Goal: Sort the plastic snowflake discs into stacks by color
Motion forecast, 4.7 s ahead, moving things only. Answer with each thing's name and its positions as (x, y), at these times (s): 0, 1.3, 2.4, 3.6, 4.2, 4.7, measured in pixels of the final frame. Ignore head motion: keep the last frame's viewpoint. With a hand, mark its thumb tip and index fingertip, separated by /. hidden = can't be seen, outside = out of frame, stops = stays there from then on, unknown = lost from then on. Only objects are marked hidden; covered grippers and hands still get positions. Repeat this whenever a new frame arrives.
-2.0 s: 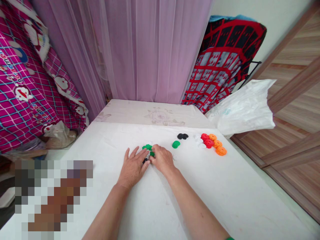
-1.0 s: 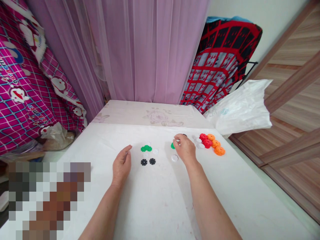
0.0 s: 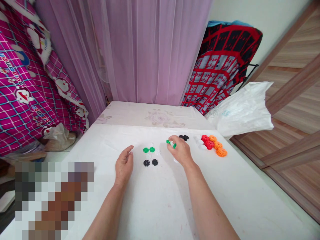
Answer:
green snowflake disc: (153, 150) (152, 150) (178, 143) hidden hidden hidden
green snowflake disc: (146, 150) (146, 150) (146, 150) (175, 142) (178, 143) hidden
right hand: (169, 145)/(167, 140) (153, 151)/(153, 150) (180, 145)/(181, 141) (175, 145)/(175, 139) (180, 145)/(179, 140) (164, 154)/(160, 150)

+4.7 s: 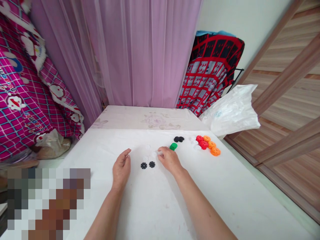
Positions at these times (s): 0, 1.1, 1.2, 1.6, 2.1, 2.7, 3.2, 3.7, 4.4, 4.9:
white snowflake disc: (155, 154) (173, 158) (174, 159) hidden hidden hidden hidden hidden hidden hidden
white snowflake disc: (149, 148) (149, 148) (149, 148) (149, 148) (148, 147) (175, 153) (173, 158) hidden hidden hidden
white snowflake disc: (146, 159) (146, 159) (146, 159) (146, 159) (146, 159) (146, 159) (146, 159) (146, 158) (168, 154) (173, 159)
right hand: (161, 156)/(157, 152) (174, 160)/(171, 152) (174, 160)/(171, 152) (165, 149)/(160, 147) (148, 149)/(145, 146) (176, 156)/(176, 149) (174, 160)/(172, 151) (149, 160)/(143, 158) (168, 157)/(166, 154) (175, 160)/(173, 157)

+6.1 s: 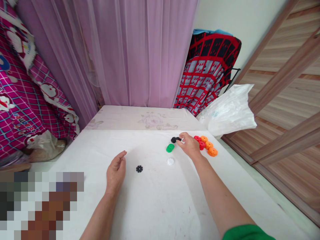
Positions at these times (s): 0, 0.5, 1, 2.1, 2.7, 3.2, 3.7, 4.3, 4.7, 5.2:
black snowflake disc: (139, 169) (139, 169) (140, 169) (179, 138) hidden hidden hidden hidden hidden hidden
stack of white snowflake discs: (170, 161) (170, 161) (170, 161) (170, 161) (170, 161) (197, 156) stops
left hand: (124, 158)/(125, 153) (124, 159)/(125, 153) (123, 158)/(125, 153) (123, 159)/(125, 154) (123, 158)/(125, 153) (123, 158)/(125, 153) (123, 157)/(124, 153) (125, 159)/(126, 154) (127, 159)/(126, 154) (159, 135)/(159, 134)
right hand: (179, 141)/(179, 137) (177, 137)/(177, 135) (141, 173)/(137, 169) (179, 139)/(179, 134) (170, 165)/(167, 157) (195, 157)/(197, 153) (196, 155)/(200, 151) (200, 165)/(197, 161) (229, 141)/(221, 142) (210, 126)/(197, 131)

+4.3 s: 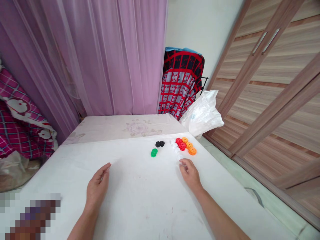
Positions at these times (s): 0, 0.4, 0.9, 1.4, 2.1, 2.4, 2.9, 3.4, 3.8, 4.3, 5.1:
pile of multicolored snowflake discs: (181, 145) (181, 145) (181, 145) (158, 156) (140, 166) (142, 166) (133, 177) (136, 171) (134, 178) (134, 179) (145, 177)
left hand: (108, 171)/(110, 165) (111, 171)/(110, 166) (143, 142)/(144, 141) (149, 148)/(152, 146) (144, 199)/(140, 174) (154, 201)/(152, 171) (131, 186)/(123, 166) (135, 165)/(131, 157) (120, 164)/(120, 163) (138, 197)/(126, 172) (143, 184)/(137, 165)
right hand: (182, 166)/(180, 163) (206, 140)/(200, 142) (189, 129)/(179, 134) (153, 143)/(150, 148) (174, 146)/(175, 141) (160, 150)/(160, 144) (137, 169)/(130, 161) (139, 178)/(138, 158) (145, 153)/(141, 147) (121, 163)/(122, 158) (153, 196)/(153, 173)

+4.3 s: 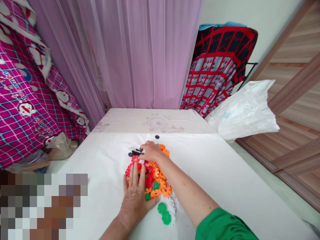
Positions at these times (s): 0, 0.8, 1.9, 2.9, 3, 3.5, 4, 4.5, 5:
pile of multicolored snowflake discs: (151, 175) (163, 176) (152, 171) (156, 176) (155, 180) (153, 163) (150, 159) stops
left hand: (154, 194)/(144, 167) (161, 183)/(155, 161) (151, 180)/(146, 159) (151, 185)/(150, 162) (148, 214)/(151, 177) (153, 177)/(153, 160) (161, 180)/(153, 160) (148, 206)/(141, 175) (149, 182)/(149, 166)
right hand: (140, 157)/(140, 152) (170, 197)/(171, 173) (155, 159)/(152, 149) (160, 148)/(158, 143) (165, 163)/(164, 152) (159, 170)/(158, 156) (165, 163)/(166, 153) (178, 182)/(175, 177) (165, 181)/(166, 174)

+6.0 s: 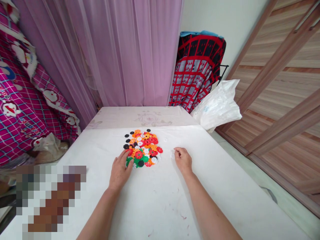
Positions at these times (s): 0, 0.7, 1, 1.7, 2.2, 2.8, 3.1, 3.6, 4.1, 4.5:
white snowflake disc: (154, 160) (154, 160) (154, 160) (154, 160) (155, 160) (155, 161) (155, 160) (175, 155) stops
left hand: (131, 160)/(130, 152) (133, 155)/(129, 148) (128, 155)/(125, 148) stops
right hand: (177, 152)/(173, 150) (169, 144)/(170, 137) (174, 157)/(175, 148) (174, 158)/(172, 149) (158, 162)/(157, 160) (155, 164)/(154, 160) (155, 164)/(154, 160) (177, 158)/(177, 152) (174, 158)/(173, 153) (175, 158)/(173, 152)

